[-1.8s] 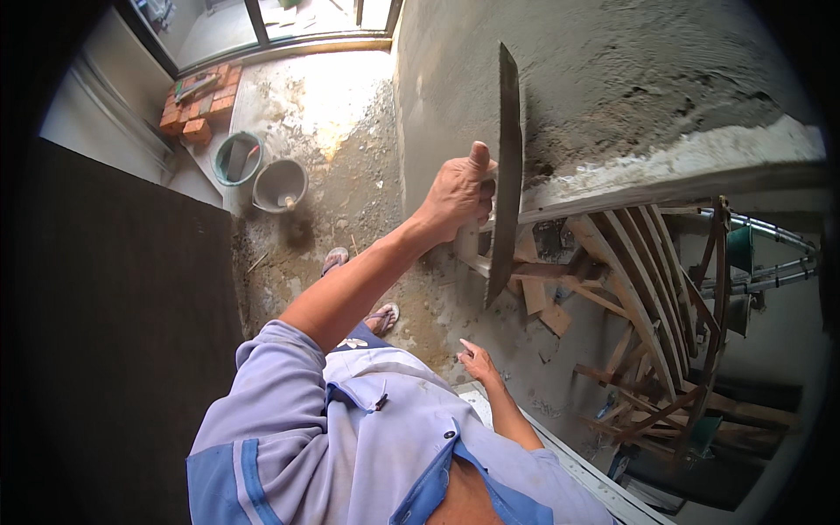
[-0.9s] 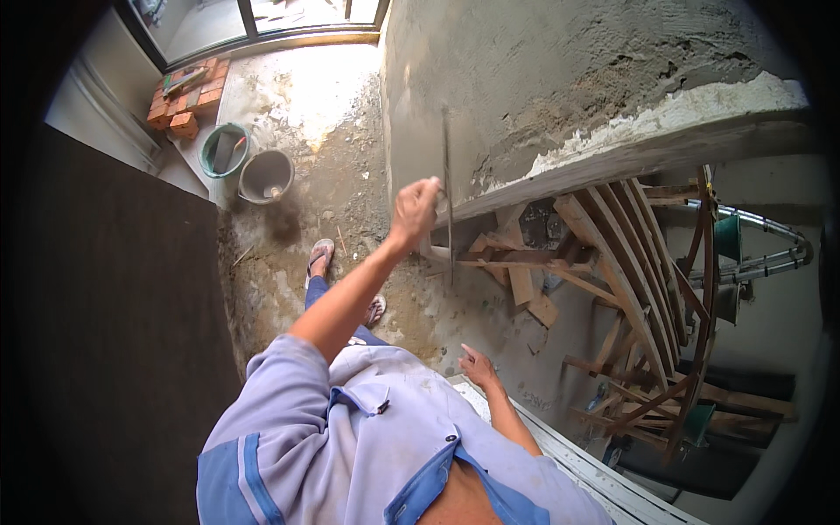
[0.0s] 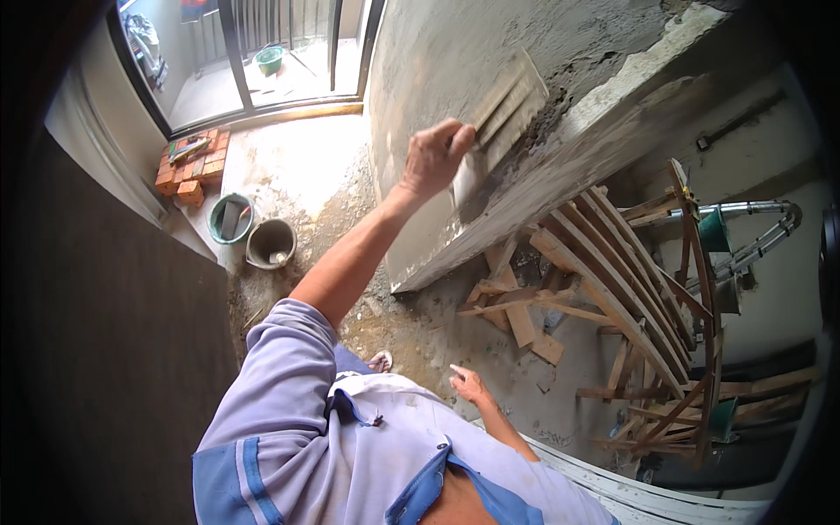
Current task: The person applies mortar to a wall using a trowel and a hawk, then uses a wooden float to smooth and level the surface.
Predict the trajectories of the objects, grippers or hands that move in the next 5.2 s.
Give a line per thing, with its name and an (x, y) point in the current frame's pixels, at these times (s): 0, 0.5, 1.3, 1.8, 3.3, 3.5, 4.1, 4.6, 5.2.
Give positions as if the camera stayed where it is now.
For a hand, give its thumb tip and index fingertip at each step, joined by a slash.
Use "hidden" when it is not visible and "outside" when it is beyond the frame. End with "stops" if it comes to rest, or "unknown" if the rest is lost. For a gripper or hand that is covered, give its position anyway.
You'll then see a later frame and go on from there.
rectangular plastering float: (496, 129) (483, 206) (335, 119) (226, 227) (281, 235) (282, 237) (257, 234) (232, 242) (250, 250)
pointed trowel with wooden handle: (278, 257) (278, 257) (278, 257) (278, 257) (311, 237) (313, 245) (297, 253) (279, 238) (263, 223)
left hand: (472, 130)/(464, 140) (455, 210)/(460, 226) (314, 94)/(334, 98) (224, 225)/(229, 229) (280, 236)/(280, 235) (280, 233)/(280, 236) (255, 231)/(255, 236) (230, 241)/(230, 243) (246, 251)/(255, 252)
right hand: (452, 381)/(452, 367) (457, 405)/(459, 394) (373, 387)/(376, 382) (312, 299)/(317, 298) (326, 246)/(316, 240) (328, 255)/(319, 249) (310, 267)/(303, 258) (301, 255)/(293, 246) (289, 235)/(289, 228)

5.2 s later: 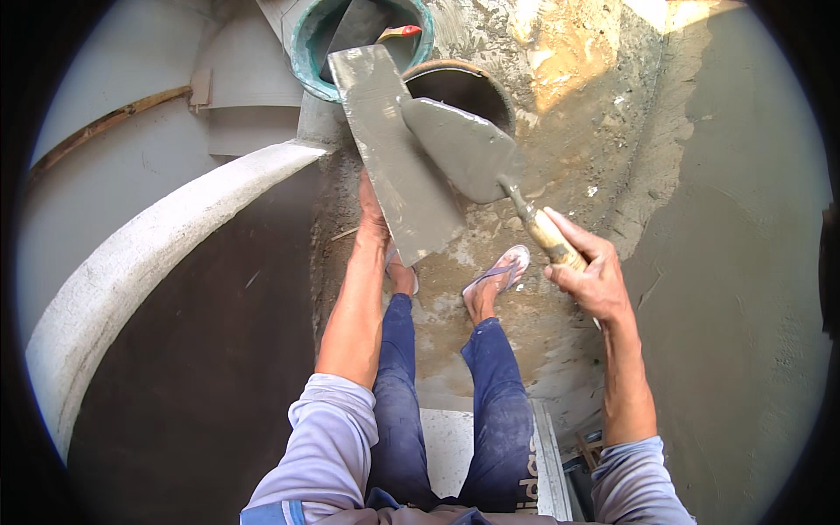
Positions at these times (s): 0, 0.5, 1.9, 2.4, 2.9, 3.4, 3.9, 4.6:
rectangular plastering float: (391, 155) hidden hidden hidden (741, 440) (741, 447) (740, 480) hidden
pointed trowel with wooden handle: (488, 173) (438, 225) hidden (477, 201) stops
right hand: (553, 270)/(547, 211) (506, 256)/(495, 232) (505, 385)/(512, 368) (493, 476)/(500, 460) (589, 519)/(614, 502) (722, 456)/(731, 448) (732, 483)/(722, 487) unknown

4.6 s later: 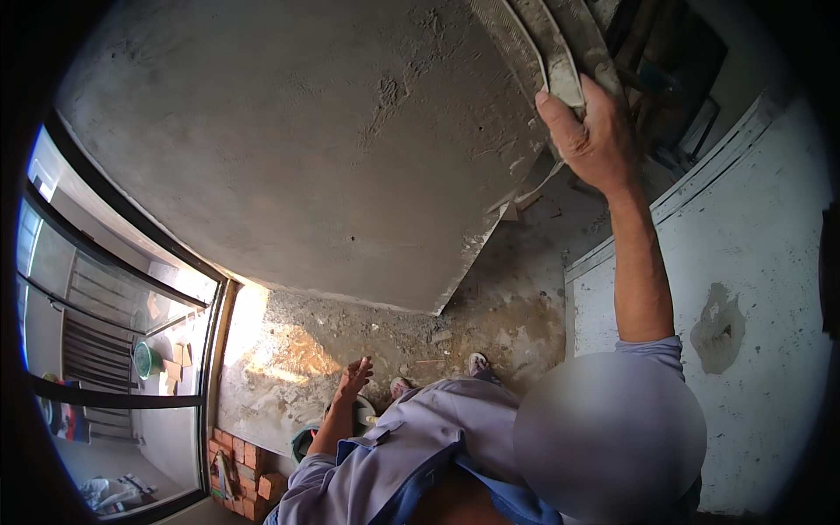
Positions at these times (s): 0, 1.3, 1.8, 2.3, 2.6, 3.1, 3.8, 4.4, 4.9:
rectangular plastering float: (558, 72) outside (513, 44) outside (414, 76) (347, 39) (406, 56) (422, 257) (449, 106)
left hand: (365, 361)/(368, 361) (370, 341)/(373, 344) (353, 390)/(358, 396) (351, 364)/(355, 367) (339, 366)/(343, 370) (346, 381)/(351, 384) (352, 379)/(358, 383) (349, 385)/(355, 388) (359, 376)/(364, 382)
right hand: (539, 98)/(551, 97) outside (545, 113)/(573, 106) outside (445, 91)/(470, 92) (364, 88)/(396, 80) (447, 121)/(453, 89) (428, 283)/(429, 270) (475, 171)/(476, 136)

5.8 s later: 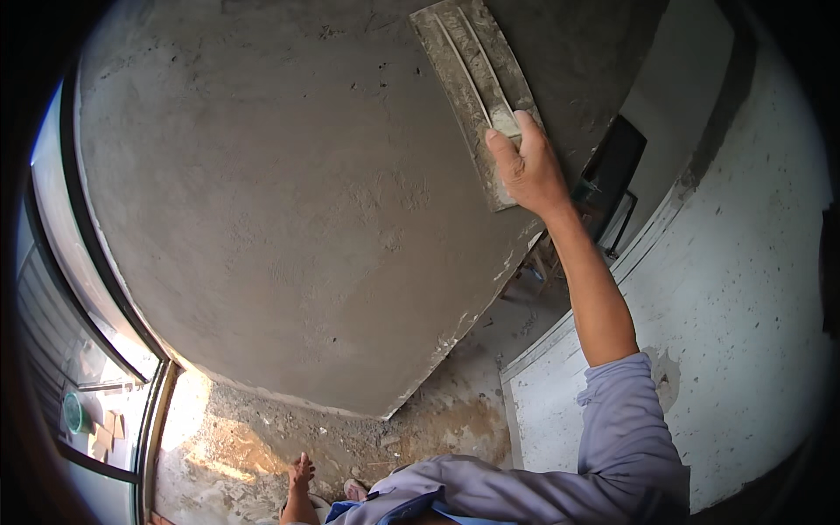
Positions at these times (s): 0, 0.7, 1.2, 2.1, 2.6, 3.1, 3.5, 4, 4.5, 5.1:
rectangular plastering float: (483, 102) (516, 56) (425, 80) (526, 106) (567, 143) (536, 182) (618, 131) (540, 129) (648, 113) (624, 159)
left hand: (304, 454)/(308, 458) (322, 451)/(326, 455) (318, 461)/(324, 467) (307, 434)/(312, 438) (300, 468)/(301, 472) (317, 443)/(318, 448) (324, 457)/(325, 462) (323, 452)/(324, 456) (313, 461)/(312, 465) (315, 451)/(316, 454)
right hand: (490, 131)/(506, 133) (545, 92)/(560, 77) (448, 115)/(468, 101) (519, 137)/(539, 140) (572, 175)/(581, 178) (539, 226)/(556, 213) (621, 169)/(629, 171) (544, 173)/(563, 168) (644, 141)/(650, 147) (613, 188)/(623, 193)

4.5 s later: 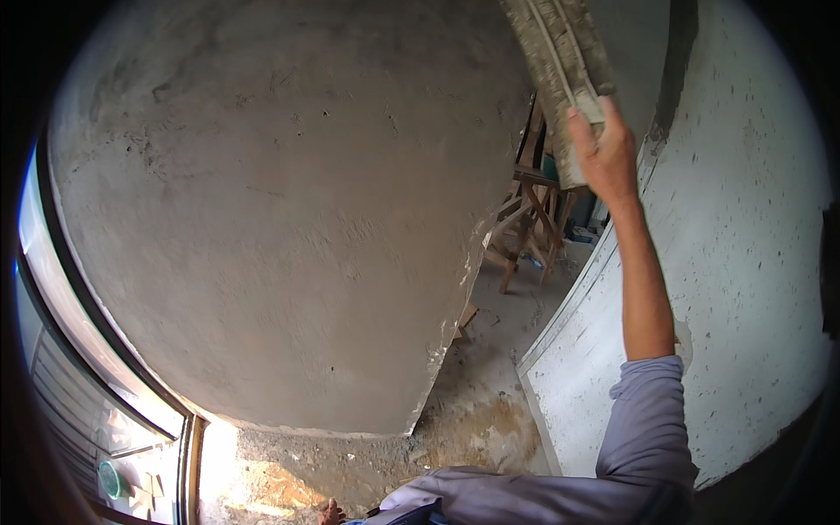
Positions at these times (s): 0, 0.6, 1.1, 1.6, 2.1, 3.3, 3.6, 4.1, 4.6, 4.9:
rectangular plastering float: (571, 79) (565, 133) (506, 124) (426, 235) (382, 280) (375, 346) (358, 398) (431, 334) (431, 343) (487, 338)
left hand: (341, 486)/(343, 490) (341, 477)/(344, 479) (336, 479)/(337, 482) (336, 483)/(338, 486) (347, 511)/(350, 514) outside outside outside outside outside
right hand: (573, 110)/(585, 113) (558, 167)/(573, 169) (509, 117)/(523, 112) (454, 263)/(467, 250) (410, 303)/(425, 296) (380, 385)/(391, 385) (363, 418)/(368, 416) (443, 370)/(440, 366) (423, 381)/(420, 379) (472, 372)/(470, 370)

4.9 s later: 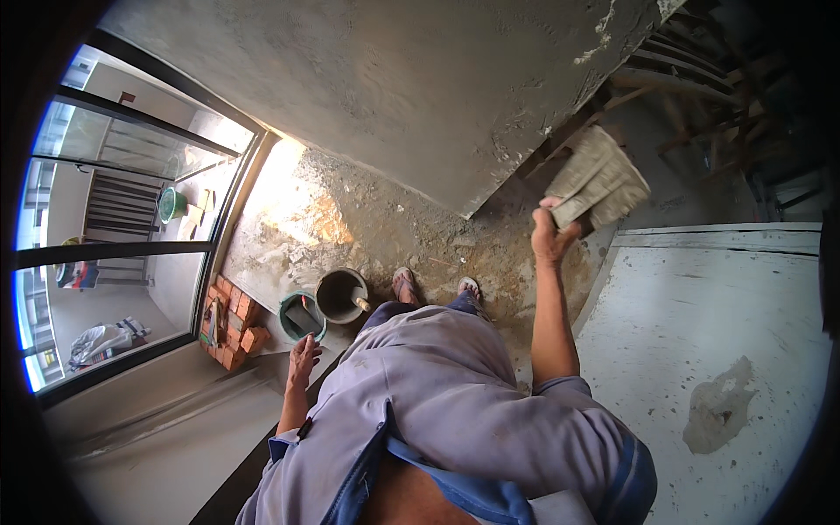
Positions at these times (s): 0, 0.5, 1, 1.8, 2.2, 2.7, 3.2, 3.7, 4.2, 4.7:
rectangular plastering float: (593, 184) (488, 163) (527, 180) (706, 154) (552, 171) (447, 277) (333, 337) (345, 363) (357, 348) (352, 315)
left hand: (310, 337)/(314, 335) (328, 301)/(332, 299) (335, 300)/(342, 302) (352, 302)/(355, 300) (367, 358)/(369, 356) (377, 319)/(394, 320) (326, 352)/(330, 342) (351, 367)/(353, 360) (358, 352)/(362, 344) (351, 325)/(355, 315)
right hand: (544, 209)/(544, 205) (482, 201)/(492, 200) (520, 222)/(531, 223) (699, 200)/(666, 198) (557, 182)/(542, 192) (435, 285)/(438, 284) (358, 381)/(348, 381) (377, 305)/(378, 292) (376, 297)/(376, 290) (377, 285)/(355, 285)

